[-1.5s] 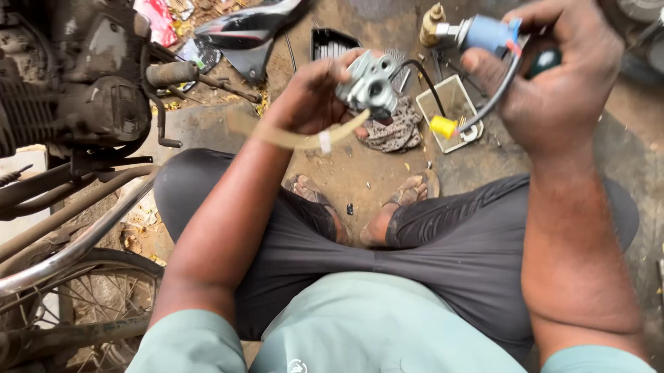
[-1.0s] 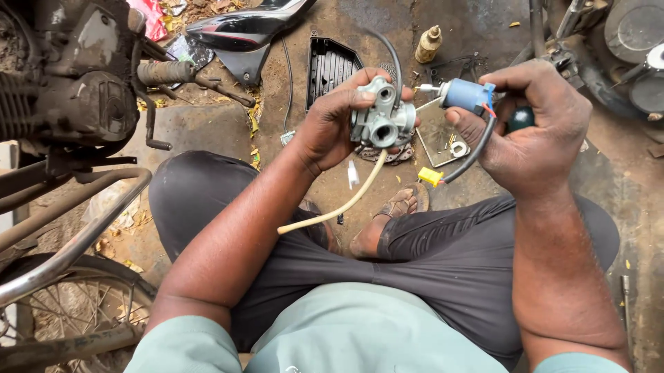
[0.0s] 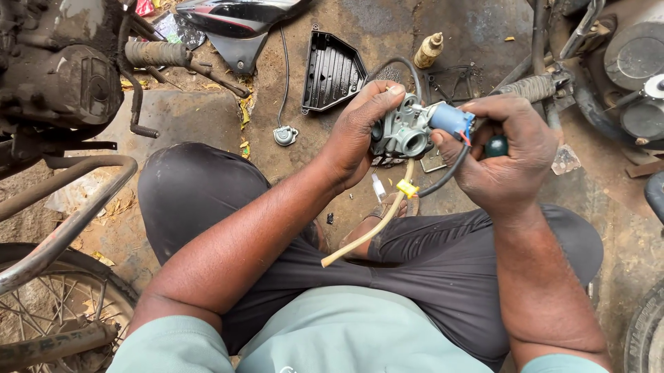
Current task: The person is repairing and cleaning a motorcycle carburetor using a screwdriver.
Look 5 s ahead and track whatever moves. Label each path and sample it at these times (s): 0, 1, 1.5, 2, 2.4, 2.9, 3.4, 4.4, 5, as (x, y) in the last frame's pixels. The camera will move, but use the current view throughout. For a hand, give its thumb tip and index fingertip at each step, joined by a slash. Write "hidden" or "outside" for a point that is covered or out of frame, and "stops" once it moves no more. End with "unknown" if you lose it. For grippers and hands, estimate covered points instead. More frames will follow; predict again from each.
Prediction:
silver carburetor with hoses: (403, 130) (402, 128) (401, 125) (399, 127) (399, 111) (396, 108) (396, 108) (394, 131) (369, 103)
blue solenoid with yellow connector: (449, 119) (432, 118) (423, 110) (419, 113) (430, 122) (428, 120) (425, 118) (419, 107) hidden
green-handled screwdriver: (496, 146) (483, 143) (475, 146) (475, 146) (482, 151) (470, 154) (461, 152) (471, 134) hidden
left hand: (394, 92)/(404, 91) (402, 97)/(397, 92) (396, 90)/(396, 91) (400, 89)/(400, 96) (409, 135)/(396, 80) (408, 134)/(387, 74) (404, 134)/(384, 77) (394, 90)/(405, 98) (347, 72)/(363, 82)
right hand: (434, 133)/(468, 119) (421, 138)/(444, 111) (426, 132)/(439, 95) (422, 138)/(434, 101) (432, 146)/(437, 115) (430, 138)/(439, 108) (425, 128)/(432, 102) (428, 122)/(447, 83) (349, 180)/(356, 181)

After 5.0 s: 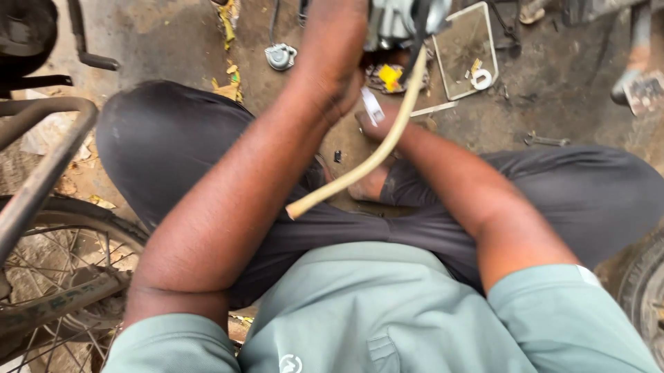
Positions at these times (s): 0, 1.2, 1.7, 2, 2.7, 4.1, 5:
silver carburetor with hoses: (399, 21) (407, 10) (433, 36) (436, 43) (429, 76) (448, 90) (403, 23)
blue solenoid with yellow connector: hidden outside (461, 12) (466, 7) (454, 82) (456, 113) (422, 41)
green-handled screwdriver: hidden (482, 38) (504, 65) (505, 59) (552, 37) outside (569, 11)
left hand: outside outside outside outside (470, 27)/(470, 42) (492, 54)/(484, 70) outside
right hand: (358, 116)/(365, 116) (449, 61)/(445, 42) (449, 59)/(456, 40) (453, 45)/(461, 25) (479, 44)/(490, 24) outside (617, 20)/outside

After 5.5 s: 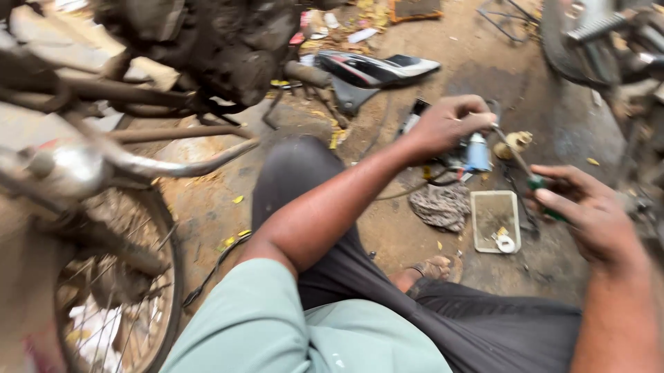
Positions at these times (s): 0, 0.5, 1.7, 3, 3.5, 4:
silver carburetor with hoses: (465, 143) (460, 142) (430, 93) (438, 109) (446, 110) (447, 109)
blue solenoid with yellow connector: (477, 154) (471, 155) (450, 98) (456, 116) (461, 119) (462, 117)
green-handled screwdriver: (533, 180) (521, 179) (473, 179) (488, 179) stops
left hand: (491, 120)/(486, 128) (491, 116)/(480, 129) (432, 58)/(434, 76) (451, 75)/(440, 89) (458, 79)/(446, 93) (458, 75)/(445, 90)
right hand: (542, 195)/(536, 173) (525, 193)/(523, 170) (480, 195)/(474, 173) (484, 187)/(496, 180) (489, 184)/(481, 190) (476, 187)/(491, 182)

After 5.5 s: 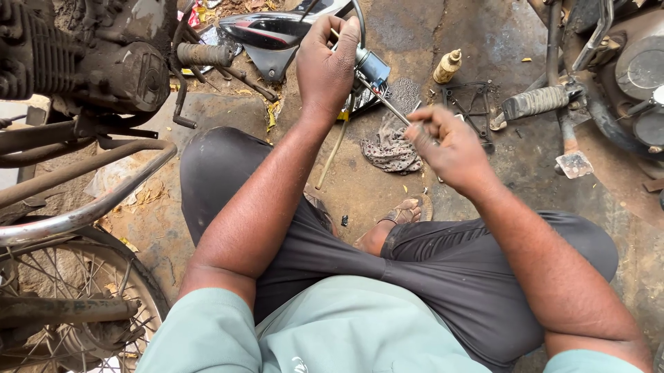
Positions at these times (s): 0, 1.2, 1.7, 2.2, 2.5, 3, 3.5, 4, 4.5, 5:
green-handled screwdriver: (409, 124) (412, 124) (417, 128) (413, 126) (416, 123) (412, 132) (416, 125) (413, 127) (397, 135) (397, 127)
right hand: (410, 128)/(413, 128) (420, 128)/(417, 132) (415, 129)/(415, 130) (421, 127)/(421, 133) (412, 132)/(416, 132) (415, 135)/(409, 135) (410, 135)/(418, 120) (403, 133)/(410, 115) (404, 134)/(406, 114) (394, 140)/(398, 118)

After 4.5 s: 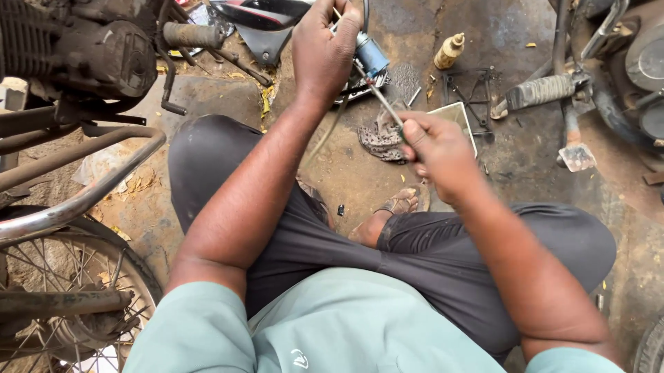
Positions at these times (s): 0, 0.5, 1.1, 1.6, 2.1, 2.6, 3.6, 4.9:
silver carburetor with hoses: (353, 45) (363, 46) (375, 58) (402, 95) (404, 99) (344, 50) (347, 40) (342, 45)
blue solenoid with yellow connector: (370, 55) (378, 56) (391, 74) (417, 117) (417, 122) (336, 12) (326, 3) (329, 15)
green-handled screwdriver: (399, 124) (399, 115) (461, 114) (438, 125) (435, 125) (456, 106) (386, 125) (381, 123)
left hand: (351, 12)/(348, 23) (357, 12)/(352, 21) (373, 22)/(371, 35) (421, 73)/(410, 75) (426, 76)/(414, 77) (322, 2)/(349, 17) (309, 5)/(353, 22) (305, 19)/(333, 26)
right hand: (406, 123)/(409, 101) (396, 129)/(400, 105) (424, 129)/(422, 114) (414, 128)/(410, 122) (402, 134)/(413, 117) (451, 118)/(453, 88) (391, 138)/(382, 122) (380, 138)/(385, 122)

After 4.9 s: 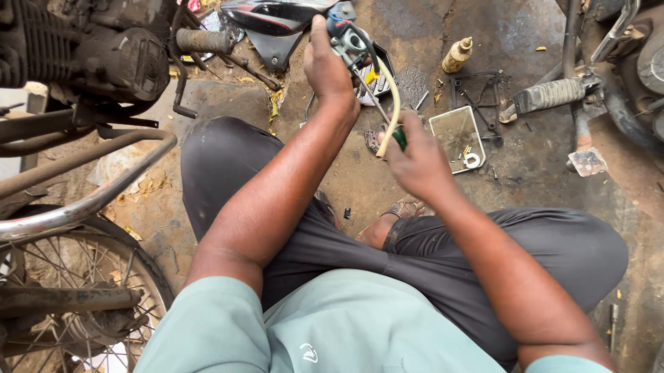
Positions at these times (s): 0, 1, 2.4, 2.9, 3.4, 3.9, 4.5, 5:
green-handled screwdriver: (390, 123) (432, 86) (440, 85) (438, 87) (439, 85) (443, 84) stops
left hand: (315, 20)/(342, 27) (319, 27)/(357, 36) (327, 31)/(360, 42) (326, 31)/(361, 41) stops
right hand: (389, 138)/(393, 122) (443, 106)/(462, 100) (474, 97)/(507, 69) (466, 103)/(511, 73) (461, 106)/(506, 69) (471, 107)/(515, 73) (474, 97)/(529, 52) (469, 110)/(526, 70)

